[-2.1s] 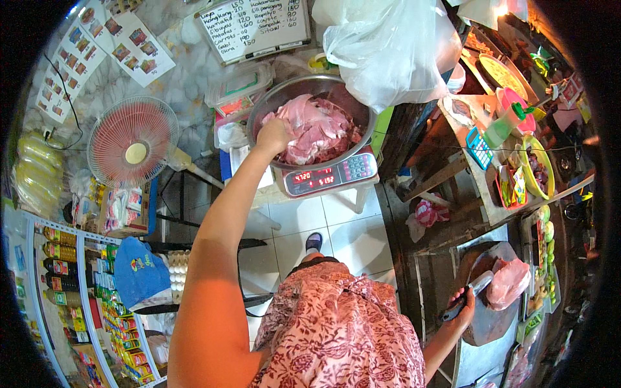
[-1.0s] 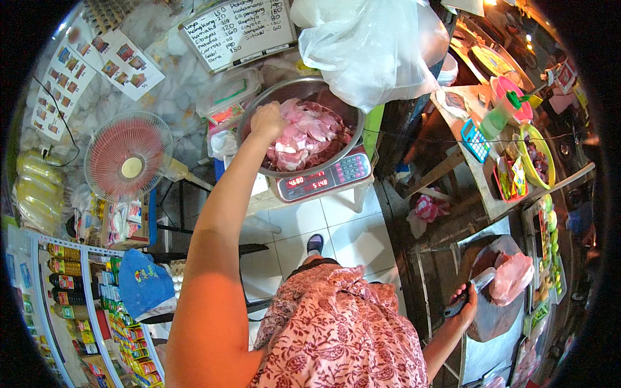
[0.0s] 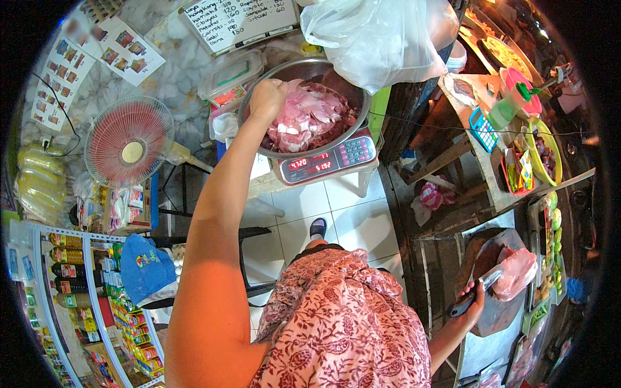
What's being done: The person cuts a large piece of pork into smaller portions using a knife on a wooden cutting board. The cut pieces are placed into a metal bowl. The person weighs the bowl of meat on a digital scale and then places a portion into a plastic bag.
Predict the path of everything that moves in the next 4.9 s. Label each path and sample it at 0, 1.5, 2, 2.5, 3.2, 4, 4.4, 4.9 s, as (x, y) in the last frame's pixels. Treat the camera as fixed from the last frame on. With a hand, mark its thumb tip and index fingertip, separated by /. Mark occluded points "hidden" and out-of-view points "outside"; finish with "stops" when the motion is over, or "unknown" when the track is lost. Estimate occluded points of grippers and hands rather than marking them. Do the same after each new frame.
metal bowl of sliced pork: (306, 109) (310, 115) (313, 124) (293, 120) (299, 122) (320, 176) (430, 276) (463, 354)
black-handled knife: (478, 289) (464, 252) (382, 169) (355, 154) (357, 156) (399, 238) (453, 342) outside
left hand: (285, 85)/(282, 93) (280, 84)/(274, 79) (275, 82)/(273, 77) (259, 76)/(262, 78) (259, 75)/(259, 77) (254, 100)/(252, 103) (405, 178)/(399, 175) (498, 311)/(499, 304)
right hand: (482, 283)/(477, 282) (459, 251)/(459, 245) (374, 171)/(378, 159) (339, 156)/(346, 145) (340, 155)/(348, 152) (383, 238)/(392, 229) (443, 341)/(452, 335) outside

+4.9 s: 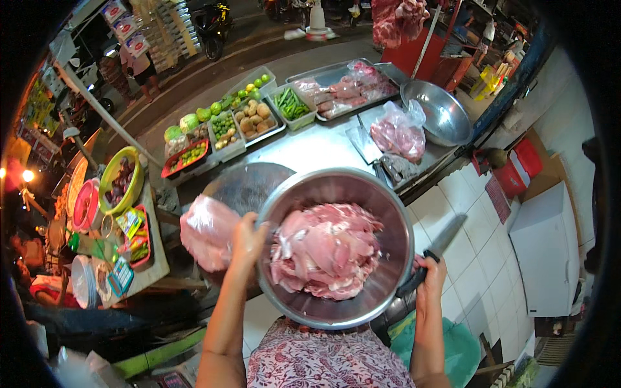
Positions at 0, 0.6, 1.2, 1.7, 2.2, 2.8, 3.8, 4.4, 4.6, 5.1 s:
metal bowl of sliced pork: (335, 247) (364, 200) (345, 176) (342, 164) stops
black-handled knife: (433, 254) (431, 251) (412, 202) (415, 189) (285, 184) (242, 202) hidden (290, 189) (285, 183) (279, 186)
large chunk of pork: (210, 233) (210, 233) (210, 233) (210, 233) (219, 239) (220, 222) (221, 223) (252, 203) stops
left hand: (267, 223)/(262, 220) (331, 154)/(327, 153) (310, 140)/(311, 138) (280, 177)/(273, 162) (199, 249)/(184, 243) (221, 232)/(195, 222) (208, 221)/(201, 214) (253, 187)/(239, 180) (230, 186)/(224, 190) (223, 186)/(223, 195)
right hand: (422, 259)/(428, 251) (422, 248)/(428, 247) (401, 204)/(404, 201) (405, 194)/(409, 187) (295, 206)/(292, 190) (260, 220)/(252, 204) (258, 232)/(253, 222) (297, 210)/(300, 195) (294, 213)/(295, 185) (294, 215)/(289, 189)

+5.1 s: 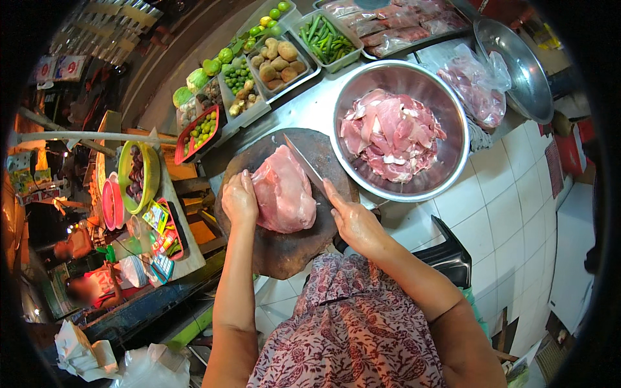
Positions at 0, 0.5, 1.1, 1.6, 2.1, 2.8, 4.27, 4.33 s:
black-handled knife: (315, 175) (310, 176) (309, 167) (332, 191) (294, 201) (387, 191) (505, 125) (508, 134)
left hand: (245, 172)/(248, 178) (239, 177)/(242, 180) (237, 176)/(244, 179) (236, 186)/(245, 187) (242, 185)/(245, 184) (232, 194)/(241, 184) (479, 67)/(480, 66) (481, 76)/(481, 75)
right hand: (335, 213)/(329, 179) (334, 224)/(326, 185) (328, 205)/(319, 170) (340, 210)/(335, 172) (307, 223)/(298, 186) (388, 221)/(398, 184) (504, 136)/(508, 119) (507, 146)/(511, 128)

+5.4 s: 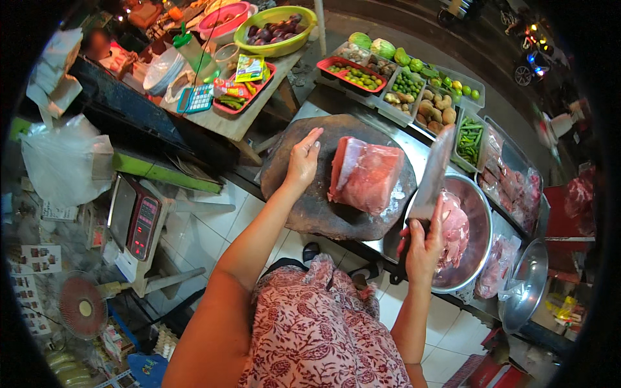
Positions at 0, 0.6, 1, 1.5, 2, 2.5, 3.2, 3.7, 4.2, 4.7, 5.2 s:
black-handled knife: (423, 204) (367, 164) (384, 167) (403, 179) (429, 233) (410, 230) (399, 218) (413, 215) (401, 208) stops
left hand: (319, 144)/(321, 130) (342, 165)/(338, 146) (362, 152)/(361, 145) (356, 186)/(352, 146) (376, 183)/(389, 161) (349, 139)/(349, 141) (335, 137)/(334, 138) (362, 150)/(363, 139) (359, 144)/(359, 136) (360, 145)/(361, 137) (321, 138)/(321, 139)
right hand: (413, 224)/(441, 196) (359, 177)/(375, 150) (370, 190)/(397, 161) (390, 199)/(414, 179) (417, 248)/(440, 232) (402, 247)/(420, 229) (392, 238)/(411, 211) (400, 236)/(426, 215) (382, 240)/(406, 215) (386, 237)/(412, 211) (394, 235)/(409, 205)

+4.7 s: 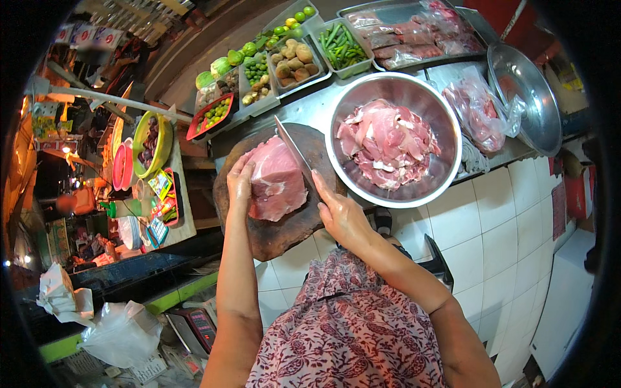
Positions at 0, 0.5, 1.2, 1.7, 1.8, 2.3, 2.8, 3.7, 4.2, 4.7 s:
black-handled knife: (308, 171) (312, 172) (343, 172) (341, 166) (336, 161) (327, 167) (308, 174) (352, 168) (336, 178) (346, 166)
large chunk of pork: (275, 179) (270, 181) (276, 177) (280, 165) (281, 165) (268, 176) (234, 195) (295, 165) (292, 174) (288, 170)
left hand: (251, 162)/(251, 153) (235, 180)/(240, 178) (245, 175)/(262, 160) (257, 169)/(277, 158) (259, 168)/(279, 157) (249, 180)/(269, 169) (237, 195)/(238, 187) (282, 186)/(283, 181) (268, 194)/(285, 191) (268, 147)/(273, 150)
right hand: (323, 208)/(318, 171) (333, 198)/(317, 166) (355, 186)/(341, 156) (350, 181)/(343, 148) (346, 174)/(338, 144) (337, 185)/(329, 157) (313, 185)/(306, 166) (346, 177)/(343, 168) (336, 186)/(331, 170) (341, 185)/(344, 168)

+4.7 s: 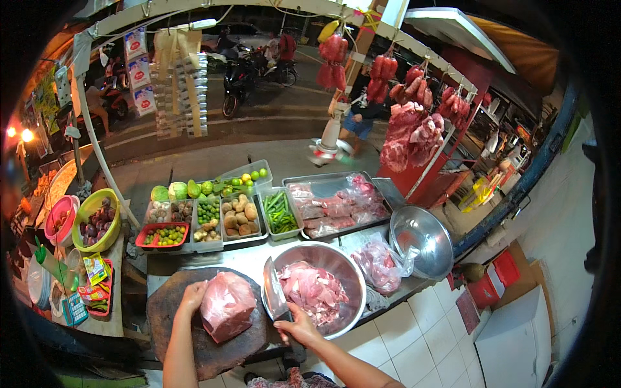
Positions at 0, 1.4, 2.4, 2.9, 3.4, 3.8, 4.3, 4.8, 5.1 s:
black-handled knife: (279, 308) (259, 303) (317, 320) (365, 295) (365, 288) (364, 286) (362, 286) (358, 289) (359, 294)
large chunk of pork: (228, 306) (217, 309) (217, 309) (221, 311) (215, 314) (208, 310) (203, 311) (209, 310) (213, 309)
left hand: (207, 282)/(208, 286) (185, 333)/(169, 320) (176, 328)/(165, 316) (218, 294)/(199, 270) (213, 297)/(199, 278) (201, 285)/(190, 274) (195, 280)/(179, 276) (199, 279)/(183, 275) (206, 276)/(187, 276)
right hand: (275, 323)/(277, 311) (257, 315)/(258, 303) (317, 339)/(323, 324) (363, 309)/(369, 299) (365, 302)/(368, 293) (367, 301)/(369, 291) (368, 301)/(369, 291) (363, 300)/(363, 289) (357, 301)/(359, 289)

